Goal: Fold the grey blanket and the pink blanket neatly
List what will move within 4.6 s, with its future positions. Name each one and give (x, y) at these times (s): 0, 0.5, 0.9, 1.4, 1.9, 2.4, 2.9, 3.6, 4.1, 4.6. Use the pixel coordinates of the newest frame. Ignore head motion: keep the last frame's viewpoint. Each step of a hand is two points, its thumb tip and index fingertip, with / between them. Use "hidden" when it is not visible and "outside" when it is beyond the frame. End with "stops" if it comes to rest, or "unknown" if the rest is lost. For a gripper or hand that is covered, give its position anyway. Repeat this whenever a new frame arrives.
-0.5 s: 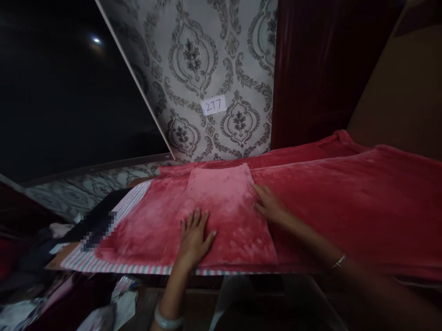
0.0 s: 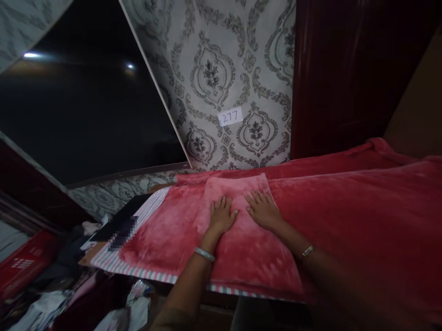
pink fleece blanket: (294, 232) (288, 229) (288, 229) (287, 233) (293, 235) (298, 230) (298, 231) (281, 229) (259, 224) (243, 226)
left hand: (237, 209)/(231, 198) (226, 195)/(219, 186) (223, 189)/(218, 183) (223, 188)/(218, 182) (225, 188)/(219, 182) (229, 193)/(224, 187) (228, 210)/(226, 200) (194, 254)/(186, 239) (199, 265)/(191, 246) (194, 258)/(196, 243)
right hand: (249, 207)/(246, 195) (248, 207)/(245, 197) (246, 205)/(244, 196) (244, 194)/(245, 185) (252, 191)/(258, 182) (248, 224)/(251, 203) (256, 260)/(250, 231) (222, 194)/(213, 190) (211, 195)/(206, 197) (214, 178)/(214, 180)

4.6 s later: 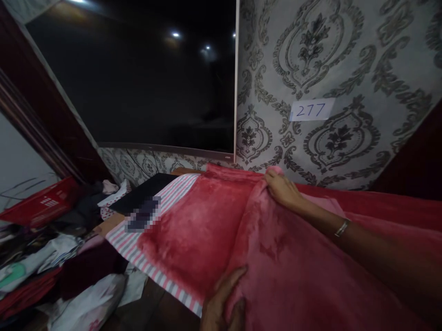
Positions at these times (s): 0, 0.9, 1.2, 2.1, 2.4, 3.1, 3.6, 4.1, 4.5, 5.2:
pink fleece blanket: (328, 276) (286, 253) (271, 247) (296, 256) (309, 270) (335, 290) (343, 299) (345, 294) (328, 284) (316, 275)
left hand: (241, 295)/(243, 270) (168, 261)/(163, 247) (160, 262)/(154, 249) (198, 249)/(193, 228) (198, 245)/(192, 226) (276, 311)/(278, 272) (269, 327)/(276, 299) (273, 326)/(279, 312) (270, 198)/(270, 189) (271, 203)/(267, 191)
right hand: (268, 182)/(263, 183) (216, 183)/(211, 184) (212, 192)/(207, 181) (216, 196)/(214, 187) (249, 196)/(247, 187) (266, 219)/(261, 206) (275, 231)/(267, 213) (291, 237)/(279, 226) (307, 226)/(293, 214) (314, 223)/(310, 209)

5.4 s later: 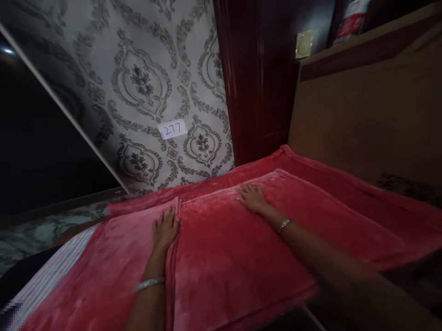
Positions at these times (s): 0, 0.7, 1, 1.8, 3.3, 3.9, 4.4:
pink fleece blanket: (218, 256) (218, 248) (218, 246) (218, 232) stops
left hand: (176, 218)/(174, 209) (175, 216)/(173, 207) (178, 217)/(176, 204) (184, 203)/(185, 198) (181, 204)/(180, 203) (181, 204)/(182, 203) (180, 205)/(180, 207)
right hand: (238, 198)/(236, 190) (291, 183)/(290, 177) (288, 178)/(291, 168) (277, 172)/(275, 170) (282, 170)/(281, 170) (277, 172)/(277, 170) (282, 168)/(282, 168)

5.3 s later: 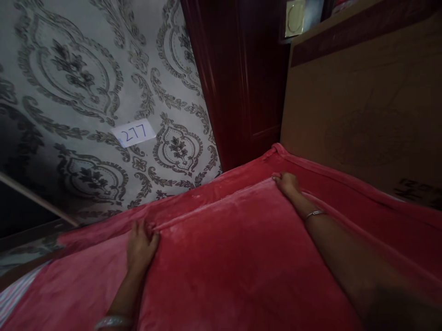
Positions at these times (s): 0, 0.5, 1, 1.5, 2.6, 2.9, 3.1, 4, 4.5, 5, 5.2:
pink fleece blanket: (200, 271) (204, 274) (210, 273) (208, 274) (200, 268) (197, 272) (197, 271) (202, 291) (204, 303) (207, 291) (207, 291)
left hand: (154, 229)/(148, 221) (160, 234)/(159, 223) (159, 235)/(159, 223) (161, 233)/(159, 222) (159, 231)/(159, 221) (159, 229)/(158, 220) (159, 229)/(159, 220) (173, 233)/(168, 219) (173, 242)/(170, 230) (178, 243)/(174, 228) (180, 245)/(175, 229)

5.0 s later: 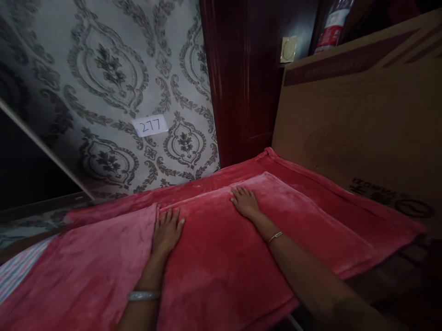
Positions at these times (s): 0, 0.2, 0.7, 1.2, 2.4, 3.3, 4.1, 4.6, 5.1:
pink fleece blanket: (204, 257) (204, 258) (210, 265) (209, 263) (206, 265) (203, 258) (199, 259) (199, 261) (200, 264)
right hand: (232, 198)/(232, 189) (232, 199)/(232, 189) (234, 201)/(233, 193) (234, 201)/(233, 194) (241, 195)/(242, 188) (263, 192)/(263, 183) (235, 230)/(231, 213) (299, 209)/(298, 196) (274, 248)/(268, 224)

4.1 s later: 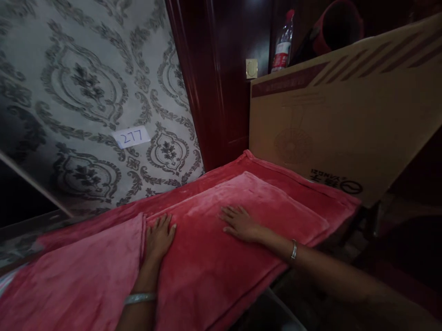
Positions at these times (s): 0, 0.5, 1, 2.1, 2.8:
pink fleece blanket: (190, 262) (190, 264) (191, 266) (189, 256) (187, 251)
right hand: (222, 228)/(217, 213) (275, 202)/(273, 190) (256, 237)/(250, 218) (207, 210)/(204, 200) (238, 182)/(239, 177)

